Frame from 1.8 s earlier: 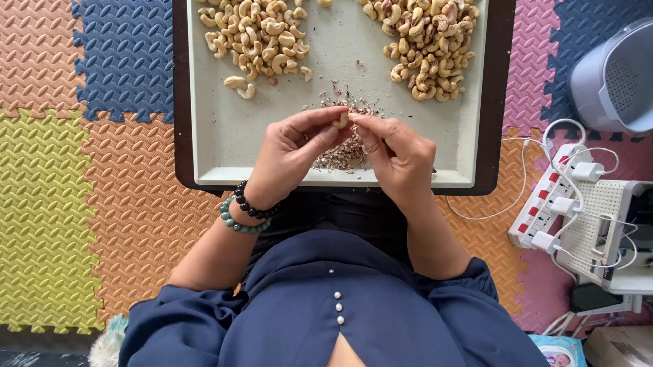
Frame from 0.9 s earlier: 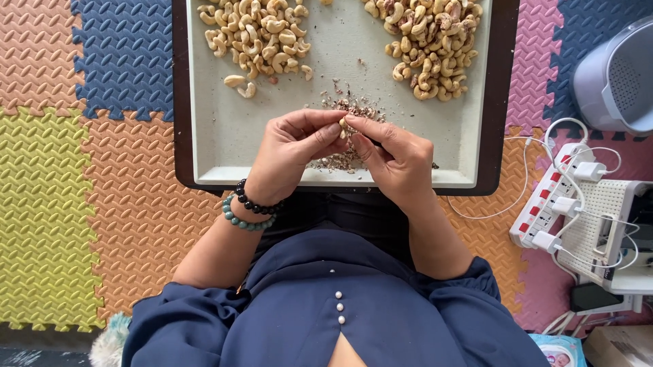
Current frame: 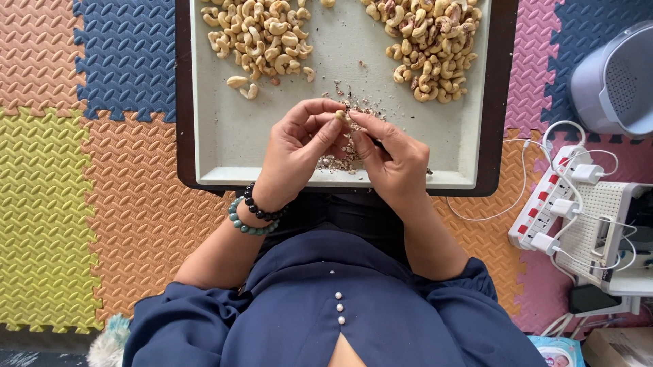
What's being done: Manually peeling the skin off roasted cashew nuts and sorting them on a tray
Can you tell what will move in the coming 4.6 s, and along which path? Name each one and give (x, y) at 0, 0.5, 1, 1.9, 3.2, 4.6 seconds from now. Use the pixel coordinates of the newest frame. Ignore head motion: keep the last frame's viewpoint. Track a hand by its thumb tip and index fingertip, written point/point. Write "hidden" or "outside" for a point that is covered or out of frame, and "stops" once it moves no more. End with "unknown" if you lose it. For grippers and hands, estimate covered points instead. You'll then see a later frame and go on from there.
small black-handled peeling knife: (386, 148) (385, 148) (389, 150) (400, 150) (385, 145) (388, 144)
left hand: (335, 121)/(340, 107) (341, 133)/(341, 111) (344, 137)/(341, 116) (350, 138)/(340, 120) (330, 120)/(334, 105) (331, 116)/(340, 110)

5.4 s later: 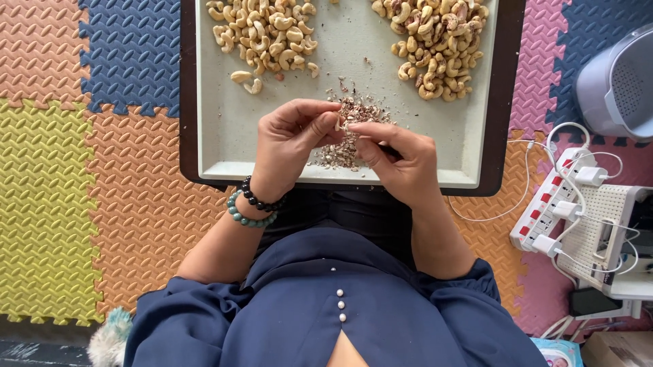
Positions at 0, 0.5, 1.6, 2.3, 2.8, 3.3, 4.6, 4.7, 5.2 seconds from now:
small black-handled peeling knife: (391, 151) (393, 144) (407, 143) (430, 145) (441, 134) (401, 144) stops
cashew nut: (340, 121) (347, 124) (354, 126) hidden hidden (342, 71) stops
cashew nut: hidden hidden hidden hidden (395, 83) (360, 119) (355, 123) (353, 122) (350, 130)
left hand: (331, 114)/(334, 106) (336, 125)/(340, 112) (344, 127)/(353, 124) (407, 74)/(398, 60) (394, 100)/(405, 74) (357, 134)/(356, 108) (344, 130)/(350, 114) (342, 128)/(350, 112) (340, 128)/(350, 117)
right hand: (353, 139)/(351, 126) (354, 134)/(355, 117) (369, 124)/(357, 109) (392, 131)/(388, 117) (415, 116)/(418, 96) (366, 133)/(363, 112) (363, 128)/(353, 116) (364, 124)/(356, 113) (363, 130)/(353, 118)

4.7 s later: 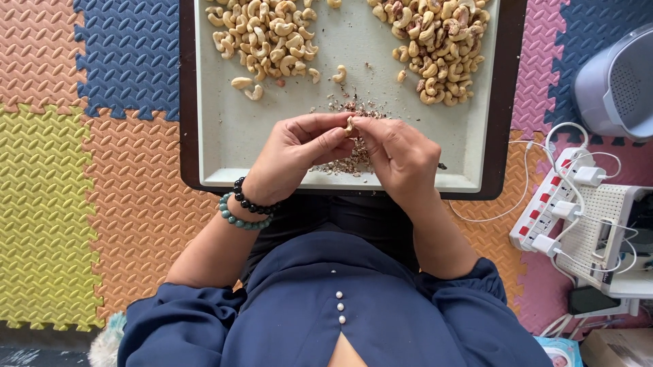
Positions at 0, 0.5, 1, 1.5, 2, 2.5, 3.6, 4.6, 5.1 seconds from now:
cashew nut: (350, 125) (347, 133) (348, 124) (349, 131) (348, 123) (347, 120) (343, 130) (342, 134) (310, 77)
left hand: (338, 131)/(347, 115) (337, 131)/(346, 120) (333, 129)/(344, 113) (337, 135)/(345, 121) (340, 131)/(347, 110) (344, 133)/(341, 109) (335, 127)/(339, 115) (334, 127)/(339, 113) (302, 76)/(310, 66)
right hand: (360, 127)/(353, 116) (360, 133)/(350, 121) (360, 133)/(354, 118) (365, 129)/(358, 121) (359, 135)/(352, 120) (363, 136)/(355, 119) (358, 137)/(349, 125) (363, 136)/(355, 123) (356, 146)/(347, 130)

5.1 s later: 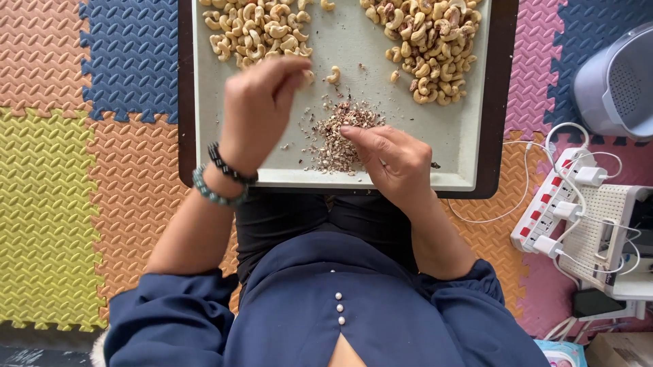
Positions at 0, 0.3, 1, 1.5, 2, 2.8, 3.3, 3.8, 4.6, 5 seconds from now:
small black-handled peeling knife: (393, 149) (391, 152) (414, 135) (392, 146) (390, 146) (389, 144) (392, 142) (389, 142) (387, 143) (409, 149)
cashew nut: hidden hidden (375, 104) (350, 120) (349, 124) (345, 122) (344, 124) (345, 122) (342, 119) hidden
left hand: (299, 75)/(308, 66) (375, 60)/(378, 57) (372, 116)/(385, 95) (353, 130)/(350, 108) (353, 133)/(349, 111) (347, 133)/(346, 104) (341, 133)/(342, 113) (341, 130)/(343, 114) (332, 118)/(347, 110) (336, 75)/(336, 69)
right hand: (355, 145)/(345, 129) (344, 152)/(332, 143) (389, 122)/(392, 101) (361, 132)/(355, 115) (358, 130)/(354, 120) (358, 129)/(351, 116) (356, 129)/(349, 116) (357, 130)/(352, 116) (359, 125)/(350, 116) (374, 137)/(373, 124)

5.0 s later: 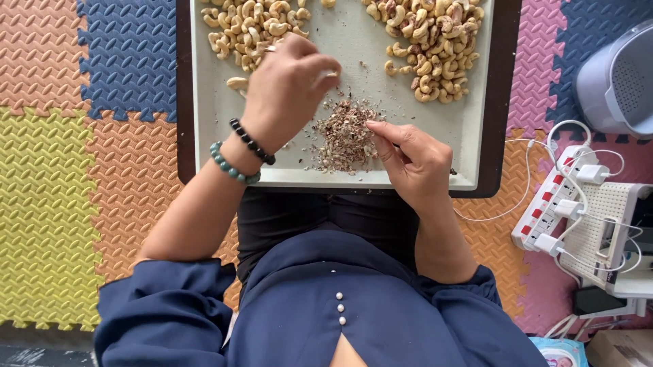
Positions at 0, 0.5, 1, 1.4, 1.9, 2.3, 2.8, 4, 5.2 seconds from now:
small black-handled peeling knife: (408, 150) (423, 151) (412, 141) (396, 144) (393, 146) (395, 142) (390, 142) (418, 138) (422, 138)
cashew nut: hidden hidden (372, 106) (352, 111) (350, 116) (344, 112) (341, 116) hidden hidden
left hand: (335, 75)/(335, 70) (389, 66)/(384, 58) (365, 108)/(375, 93) (347, 115)/(351, 98) (345, 120)/(348, 105) (340, 118)/(344, 97) (345, 125)/(339, 98) (386, 51)/(387, 46) (364, 15)/(354, 11)
right hand: (373, 138)/(372, 125) (392, 139)/(391, 125) (384, 120)/(378, 107) (364, 128)/(358, 114) (363, 123)/(355, 113) (367, 123)/(364, 104) (356, 129)/(353, 109) (393, 126)/(393, 108) (400, 119)/(397, 103)

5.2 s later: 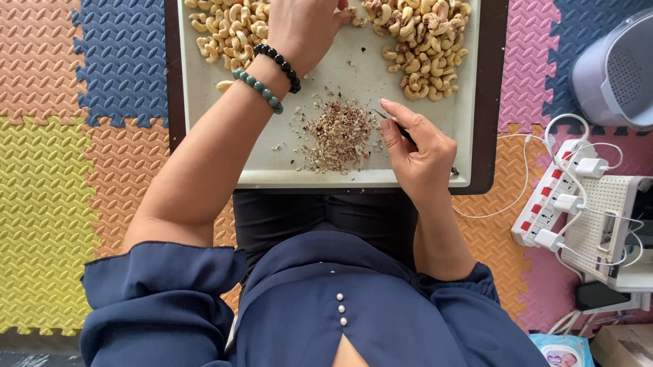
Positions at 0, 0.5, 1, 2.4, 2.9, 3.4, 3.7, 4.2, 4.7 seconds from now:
small black-handled peeling knife: (409, 138) (392, 138) (380, 146) stops
cashew nut: (350, 13) (347, 106) (330, 115) (327, 118) (328, 121) stops
left hand: (351, 16)/(340, 12) (345, 111)/(346, 97) (332, 124)/(331, 106) (322, 120)/(328, 104) (323, 125)/(329, 108) (323, 125)/(330, 109) (325, 126)/(332, 109) (324, 130)/(330, 111) (330, 130)/(328, 107)
right hand: (387, 119)/(383, 103) (363, 121)/(357, 101) (348, 127)/(340, 117) (343, 133)/(337, 119) (341, 132)/(333, 123) (343, 136)/(337, 124) (345, 128)/(334, 120) (342, 130)/(334, 121) (348, 127)/(340, 115)

